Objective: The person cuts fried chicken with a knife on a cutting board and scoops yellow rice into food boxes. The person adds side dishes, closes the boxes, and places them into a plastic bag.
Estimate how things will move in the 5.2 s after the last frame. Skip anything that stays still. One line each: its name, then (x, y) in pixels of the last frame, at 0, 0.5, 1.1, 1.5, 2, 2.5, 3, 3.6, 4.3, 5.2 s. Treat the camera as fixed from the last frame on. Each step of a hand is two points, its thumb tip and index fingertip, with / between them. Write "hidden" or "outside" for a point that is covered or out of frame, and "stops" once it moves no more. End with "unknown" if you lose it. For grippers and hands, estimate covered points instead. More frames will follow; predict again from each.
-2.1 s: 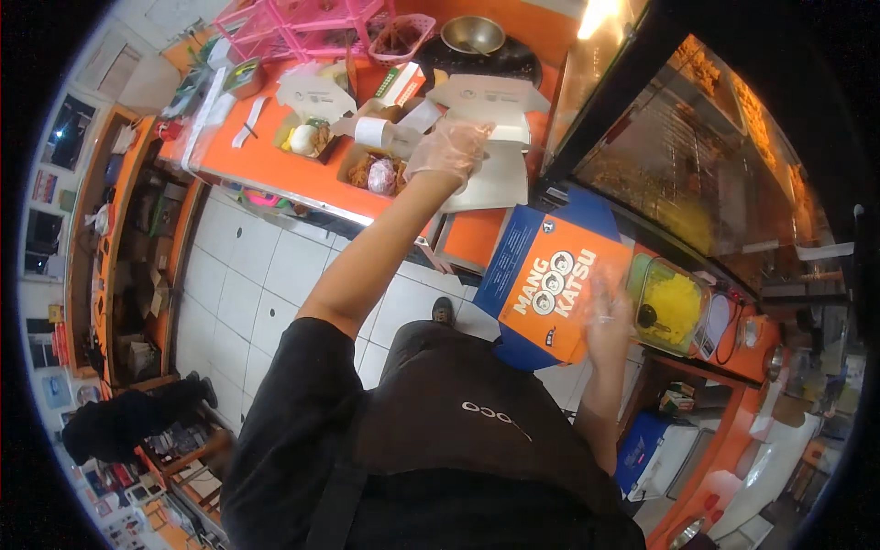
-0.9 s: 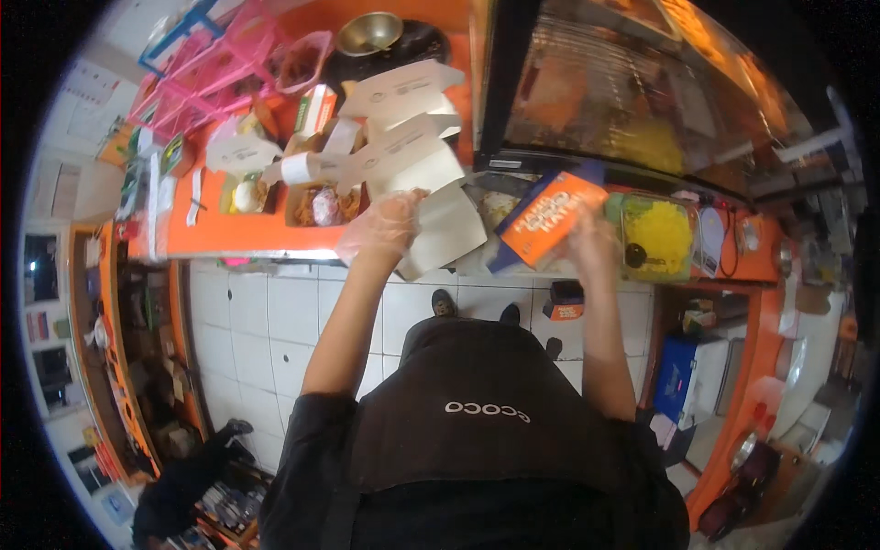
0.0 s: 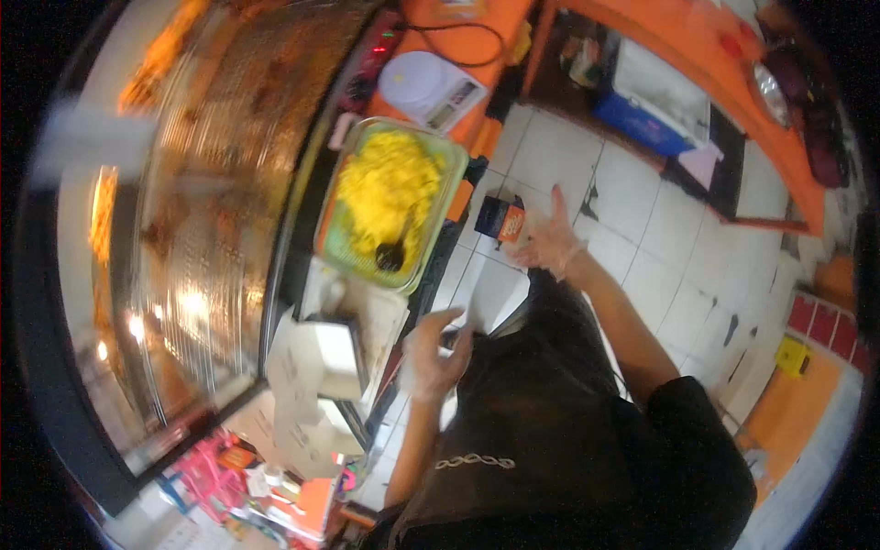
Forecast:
orange and blue takeaway box: (500, 220) (500, 220) (570, 262) hidden hidden hidden hidden hidden hidden hidden
small white, orange and green snack box: hidden hidden hidden hidden hidden hidden hidden hidden (228, 275) (281, 525)
left hand: (468, 331)/(457, 314) (491, 266)/(476, 266) (550, 277)/(548, 279) (487, 267)/(437, 231) (398, 373)/(362, 368) (356, 333)/(329, 333) (394, 157)/(368, 154) (379, 157)/(359, 156) (281, 338)/(216, 335) (285, 528)/(280, 524)
right hand: (529, 212)/(521, 207) (567, 228)/(568, 225) (584, 268)/(589, 252) (603, 40)/outside unknown

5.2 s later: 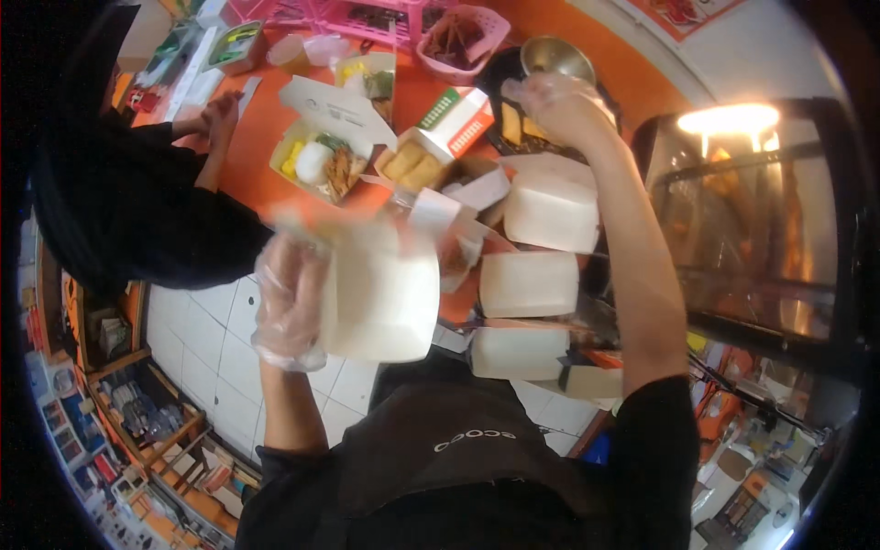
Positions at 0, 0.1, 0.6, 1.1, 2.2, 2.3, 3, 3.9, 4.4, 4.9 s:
orange and blue takeaway box: (594, 382) (594, 382) (594, 382) (594, 382) (594, 382) (594, 382) (590, 365) (396, 400) (397, 328) (420, 269)
small white, orange and green snack box: (377, 286) (357, 189) (436, 78) (514, 78) (522, 101) stops
golden fried rolls: (523, 126) (533, 135) (524, 115) (514, 93) (523, 118) stops
takeaway box with fried chicken, wrapped rice and receipt: (461, 261) (461, 261) (461, 261) (461, 261) (461, 261) (461, 261) (461, 261) (461, 261) (419, 249) (358, 214)
left hand: (330, 260)/(341, 245) (302, 181)/(308, 171) (403, 59)/(408, 54) (486, 69)/(486, 64) (498, 174)/(487, 79) (500, 185)/(488, 89) (526, 384)/(531, 363) (338, 394)/(331, 372) (378, 215)/(369, 211) (326, 195)/(324, 200)
right hand: (514, 96)/(538, 91) (500, 115)/(522, 117) (517, 145)/(536, 146) (521, 79)/(529, 77) (494, 334)/(512, 310) (496, 332)/(513, 308) (611, 379)/(625, 367) (462, 399)/(459, 389) (431, 363)/(429, 358) (447, 313)/(447, 313)

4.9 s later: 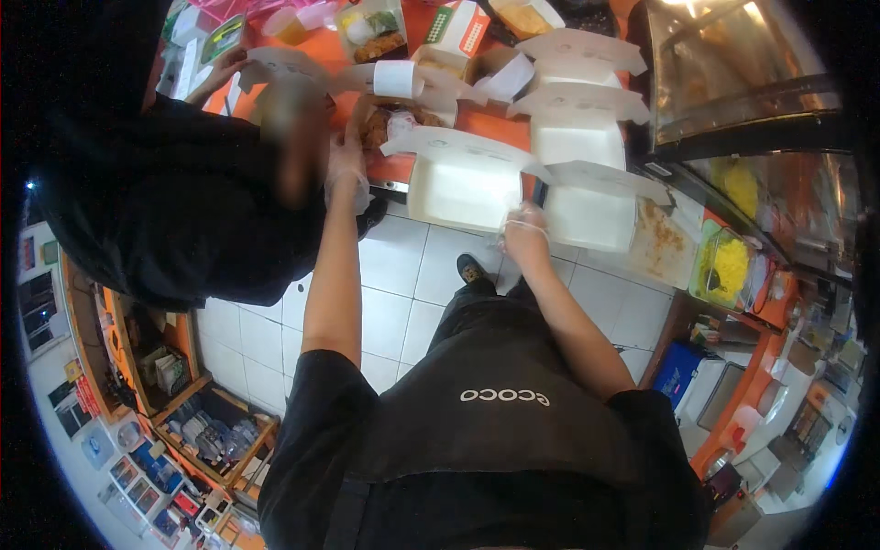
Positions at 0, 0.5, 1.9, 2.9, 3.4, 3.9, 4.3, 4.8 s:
orange and blue takeaway box: (467, 184) (503, 163) (492, 174) stops
left hand: (356, 129)/(355, 137) (354, 143)/(349, 152) (449, 261)/(440, 248) (380, 345)/(373, 344) (365, 329)/(359, 328) stops
right hand: (507, 217)/(507, 217) (527, 204)/(530, 199) (544, 262)/(549, 227) (345, 108)/(350, 107) (332, 102)/(340, 102) (347, 100)/(349, 95) (337, 99)/(335, 99) (329, 100)/(325, 102)

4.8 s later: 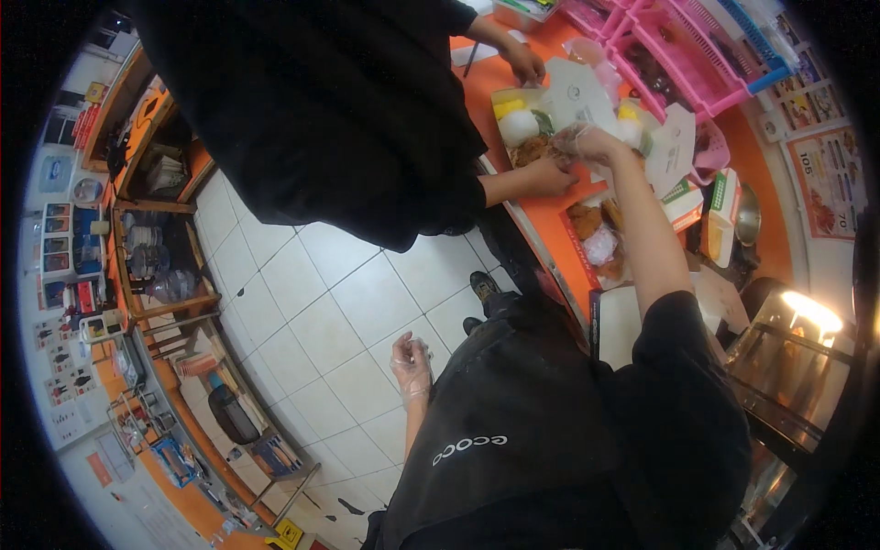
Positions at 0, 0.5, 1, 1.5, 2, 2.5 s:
left hand: (417, 341)/(411, 334) (420, 336)/(414, 329) (419, 336)/(412, 329) (436, 334)/(433, 320) (502, 369)/(503, 355) (573, 432)/(574, 419)
right hand: (560, 151)/(552, 146) (553, 152)/(556, 153) (573, 117)/(566, 118) (708, 413)/(686, 404) (677, 440)/(670, 430) (677, 475)/(671, 476)

